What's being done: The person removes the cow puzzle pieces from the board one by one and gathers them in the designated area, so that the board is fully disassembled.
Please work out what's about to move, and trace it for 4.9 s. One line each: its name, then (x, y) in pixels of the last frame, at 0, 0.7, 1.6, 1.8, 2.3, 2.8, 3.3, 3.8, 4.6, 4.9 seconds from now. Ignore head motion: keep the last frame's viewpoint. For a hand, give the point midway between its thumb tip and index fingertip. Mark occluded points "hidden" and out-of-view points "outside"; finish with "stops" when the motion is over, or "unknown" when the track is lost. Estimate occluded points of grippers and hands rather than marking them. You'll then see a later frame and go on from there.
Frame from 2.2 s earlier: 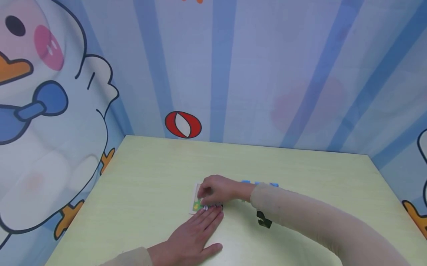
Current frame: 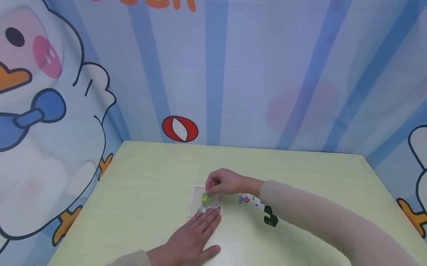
green puzzle piece with yellow patch: (206, 199) (230, 199) (243, 210) (245, 212) stops
left hand: (219, 223) (219, 223) (219, 223) (219, 223) (219, 223) (219, 223) (219, 223) (221, 223) (229, 223) (229, 223)
right hand: (208, 187) (230, 188) (243, 199) (243, 200) (243, 202) (243, 203) (242, 204) (232, 197) (218, 192) (209, 193)

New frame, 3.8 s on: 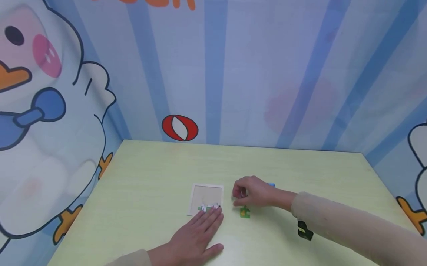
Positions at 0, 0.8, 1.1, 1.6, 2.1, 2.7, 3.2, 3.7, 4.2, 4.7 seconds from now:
green edge puzzle piece with cow legs: (204, 208) (204, 208) (204, 208) (204, 208) (204, 209) (204, 209) (204, 209) (203, 209) (202, 208) (210, 201)
right hand: (232, 195) (218, 191) (210, 192) (207, 198) (206, 200) (206, 201) (206, 200) (206, 201) (203, 198) (209, 192)

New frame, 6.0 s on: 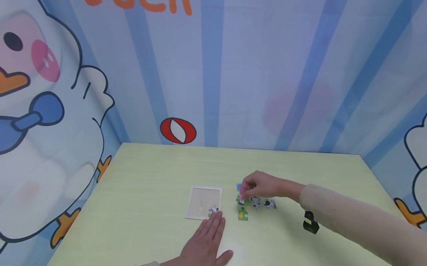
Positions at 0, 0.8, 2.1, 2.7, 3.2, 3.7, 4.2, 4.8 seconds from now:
green edge puzzle piece with cow legs: (243, 201) (256, 212) (256, 217) stops
left hand: (227, 226) (226, 226) (227, 225) (226, 216) (206, 199) (204, 198) unknown
right hand: (239, 193) (252, 202) (250, 206) (244, 200) (234, 202) (221, 201) (213, 203) (213, 205)

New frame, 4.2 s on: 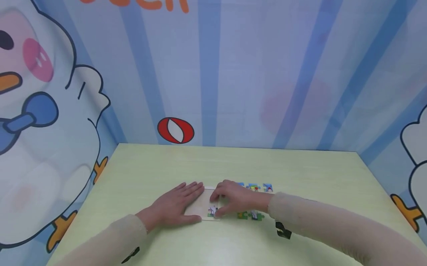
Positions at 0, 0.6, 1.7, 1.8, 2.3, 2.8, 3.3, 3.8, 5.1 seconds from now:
green and white cow corner puzzle piece: (212, 212) (212, 212) (212, 211) (212, 211) (213, 211) (224, 204) (240, 203) (254, 204) (272, 216)
right hand: (212, 202) (212, 205) (212, 203) (212, 202) (212, 199) (223, 194) (238, 193) (251, 195) (265, 205)

